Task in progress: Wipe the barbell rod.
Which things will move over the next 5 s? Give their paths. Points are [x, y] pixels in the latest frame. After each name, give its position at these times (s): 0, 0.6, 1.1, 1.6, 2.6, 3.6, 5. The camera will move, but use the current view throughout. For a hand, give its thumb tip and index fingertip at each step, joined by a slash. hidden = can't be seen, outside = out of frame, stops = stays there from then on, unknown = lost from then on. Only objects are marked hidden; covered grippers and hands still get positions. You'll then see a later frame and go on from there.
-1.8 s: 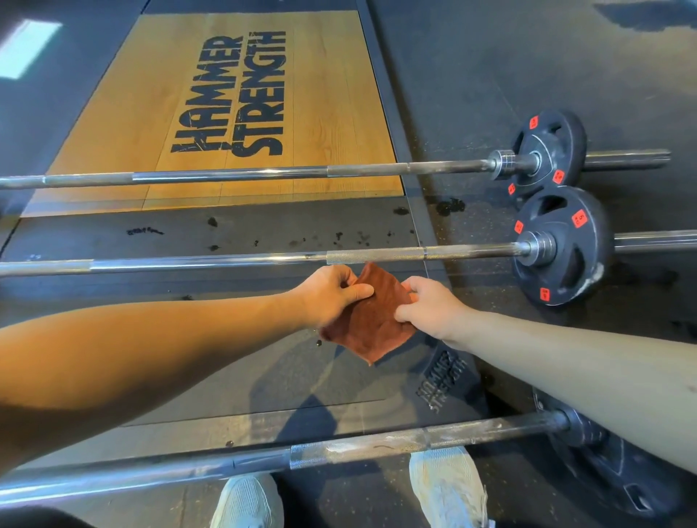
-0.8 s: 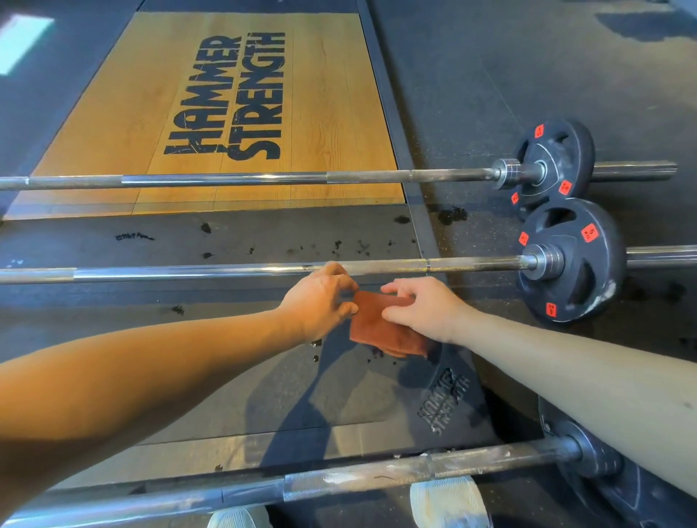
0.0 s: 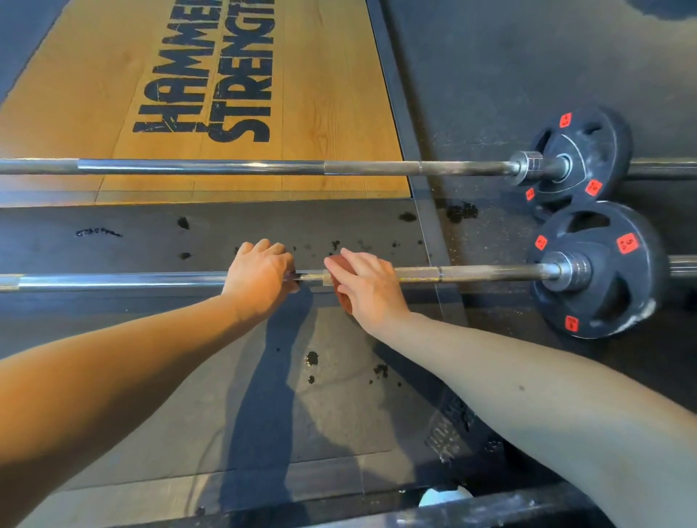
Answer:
reddish-brown cleaning cloth: [343, 283] [428, 283] [489, 280] [466, 274] [483, 266] [501, 272] [327, 306]
steel barbell with small black plates: [381, 275] [386, 277] [396, 276] [400, 274] [395, 267] [392, 280] [389, 312]
left hand: [299, 277]/[295, 265] [333, 274]/[328, 260] [341, 272]/[339, 269] [340, 270]/[338, 268] [338, 261]/[340, 254] [339, 279]/[337, 275] [291, 308]/[286, 301]
right hand: [345, 293]/[333, 262] [433, 275]/[427, 257] [492, 285]/[483, 263] [461, 284]/[458, 252] [501, 283]/[486, 249] [501, 293]/[493, 270] [335, 321]/[327, 318]

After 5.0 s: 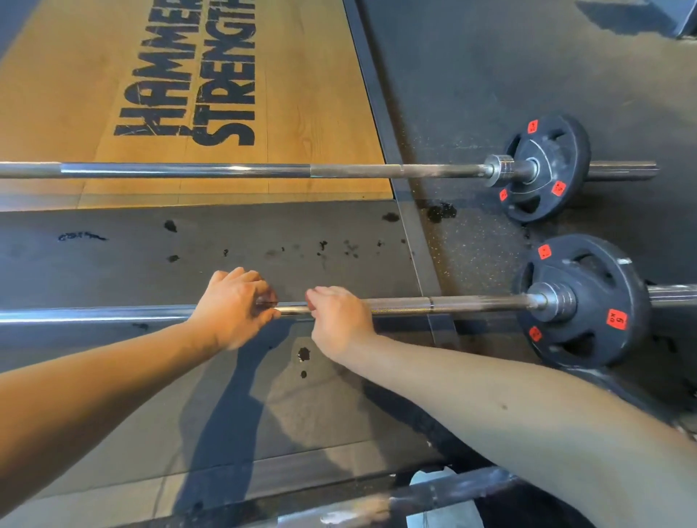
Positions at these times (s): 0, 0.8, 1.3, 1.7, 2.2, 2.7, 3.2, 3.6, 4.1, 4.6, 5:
reddish-brown cleaning cloth: [317, 304] [419, 296] [507, 290] [487, 259] [477, 230] [417, 220] [333, 231] [347, 233] [258, 227] [387, 230] [401, 226]
steel barbell with small black plates: [376, 307] [369, 309] [375, 302] [370, 270] [365, 241] [364, 231] [367, 231] [368, 233] [359, 233] [355, 235] [376, 234]
left hand: [282, 307]/[277, 300] [314, 314]/[312, 303] [312, 301]/[314, 295] [311, 266]/[309, 263] [298, 250]/[302, 238] [300, 237]/[304, 228] [304, 237]/[305, 227] [269, 232]/[268, 219] [204, 242]/[204, 226] [279, 248]/[282, 233] [323, 243]/[326, 230]
right hand: [325, 317]/[317, 314] [417, 312]/[406, 304] [517, 306]/[504, 278] [483, 276]/[472, 253] [483, 249]/[479, 221] [401, 240]/[402, 210] [344, 253]/[329, 227] [341, 254]/[336, 222] [272, 260]/[248, 220] [400, 250]/[388, 220] [376, 254]/[372, 219]

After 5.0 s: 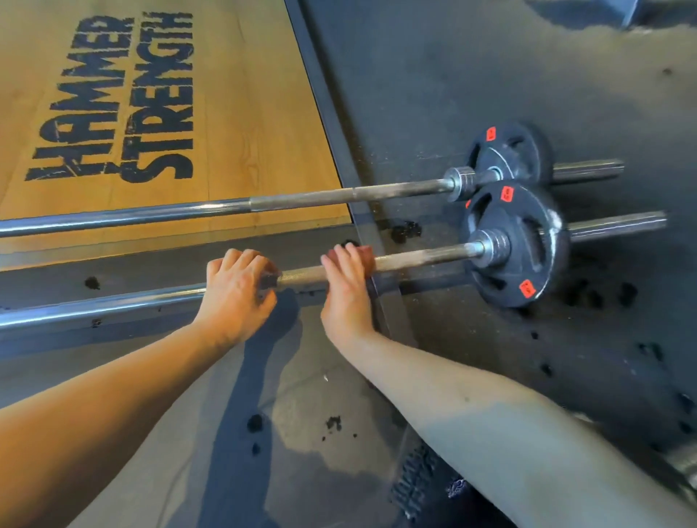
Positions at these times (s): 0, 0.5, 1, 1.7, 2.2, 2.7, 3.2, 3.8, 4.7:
reddish-brown cleaning cloth: [359, 260] [425, 251] [374, 270] [414, 288] [429, 331] [439, 360] [468, 364] [383, 376] [201, 398]
steel barbell with small black plates: [332, 272] [339, 269] [348, 274] [350, 301] [362, 349] [367, 383] [363, 395] [327, 402] [322, 395]
left hand: [270, 290]/[272, 274] [289, 280]/[289, 272] [310, 281]/[297, 272] [309, 319]/[304, 293] [312, 367]/[312, 339] [306, 413]/[311, 385] [304, 426]/[318, 391] [246, 416]/[251, 401] [125, 421]/[139, 402]
right hand: [335, 294]/[326, 255] [445, 274]/[434, 240] [377, 286]/[365, 255] [422, 303]/[411, 272] [443, 343]/[425, 329] [455, 382]/[434, 358] [453, 389]/[451, 372] [403, 400]/[385, 369] [188, 448]/[168, 411]

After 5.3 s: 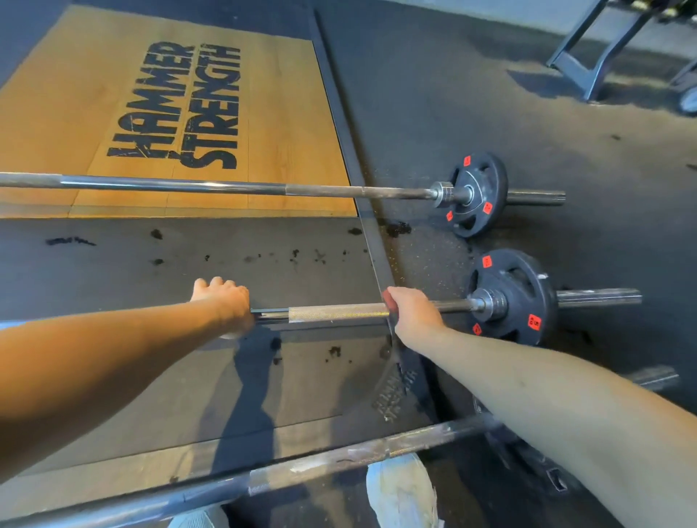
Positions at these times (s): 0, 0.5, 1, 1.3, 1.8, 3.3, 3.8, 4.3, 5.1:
reddish-brown cleaning cloth: [391, 302] [488, 297] outside outside [676, 444] [632, 300] [552, 284] [500, 305] [495, 294]
steel barbell with small black plates: [338, 312] [374, 335] [374, 335] [374, 335] [374, 335] [374, 335] [374, 335] [374, 335] [413, 296]
left hand: [251, 313]/[243, 303] [479, 301]/[473, 246] outside [674, 410]/[677, 384] [646, 411]/[639, 381] [622, 270]/[619, 257] [546, 273]/[532, 255] [498, 298]/[503, 287] [503, 302]/[490, 266]
right hand: [405, 318]/[389, 300] [505, 281]/[522, 195] outside outside outside [652, 302]/[636, 249] [561, 264]/[550, 256] [548, 294]/[540, 278] [533, 298]/[527, 286]

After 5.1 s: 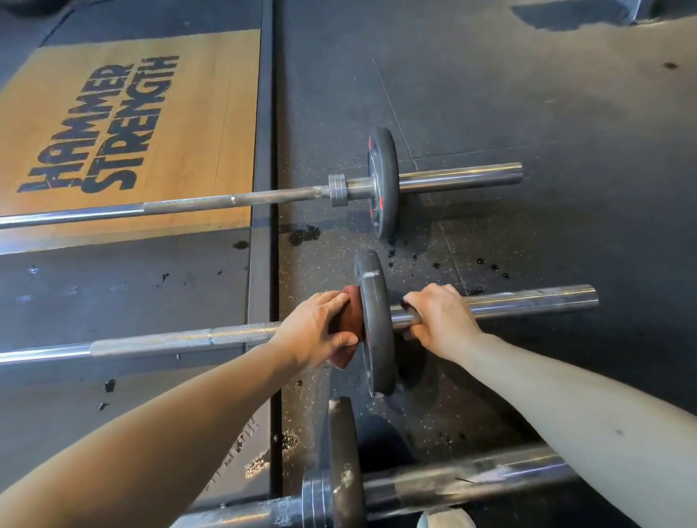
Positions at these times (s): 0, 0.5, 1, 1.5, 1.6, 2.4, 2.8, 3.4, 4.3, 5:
reddish-brown cleaning cloth: [347, 324] [340, 294] [346, 290] [347, 285] [347, 281] [342, 255] [340, 257] [339, 272] [353, 333] [345, 330]
steel barbell with small black plates: [212, 337] [208, 308] [210, 296] [217, 289] [218, 287] [214, 259] [217, 259] [207, 288] [204, 344] [201, 348]
left hand: [353, 336]/[348, 286] [349, 320]/[340, 268] [343, 273]/[342, 269] [346, 288]/[344, 272] [344, 282]/[343, 266] [339, 267]/[341, 255] [336, 239]/[336, 238] [340, 248]/[334, 261] [349, 314]/[343, 315] [344, 309]/[333, 315]
right hand: [413, 326]/[406, 308] [398, 300]/[395, 270] [400, 290]/[397, 261] [397, 280]/[395, 254] [396, 275]/[394, 248] [402, 252]/[399, 226] [405, 254]/[400, 231] [417, 285]/[414, 262] [429, 332]/[418, 295] [431, 335]/[420, 298]

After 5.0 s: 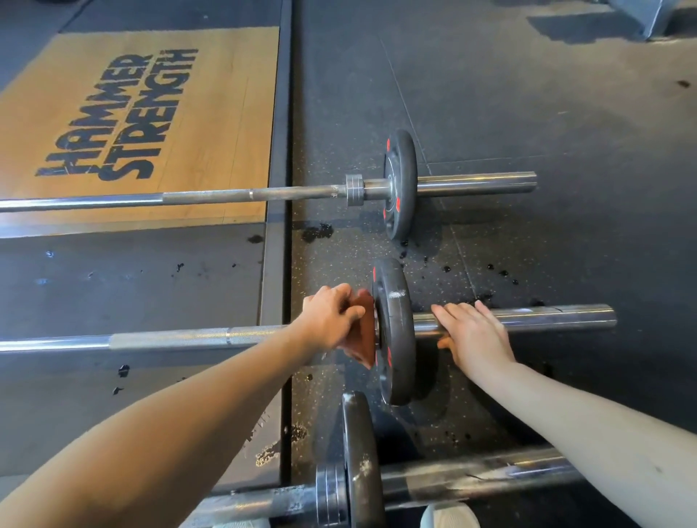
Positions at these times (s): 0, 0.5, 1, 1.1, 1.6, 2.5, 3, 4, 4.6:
reddish-brown cleaning cloth: [362, 328] [369, 262] [477, 302] [461, 298] [426, 307] [507, 296] [459, 305] [485, 303] [557, 309]
steel barbell with small black plates: [229, 337] [393, 379] [393, 379] [393, 379] [336, 343] [361, 333] [367, 337] [385, 343] [376, 342]
left hand: [361, 308]/[350, 313] [375, 240]/[374, 240] [473, 278]/[474, 273] [451, 277]/[450, 266] [406, 322]/[399, 263] [411, 314]/[407, 256] [412, 323]/[409, 259] [407, 328]/[407, 261] [406, 322]/[405, 258]
right hand: [444, 338]/[435, 300] [449, 293]/[451, 266] [495, 281]/[477, 265] [477, 292]/[470, 278] [415, 334]/[417, 308] [525, 341]/[514, 288] [448, 321]/[443, 304] [470, 321]/[463, 308] [533, 343]/[541, 297]

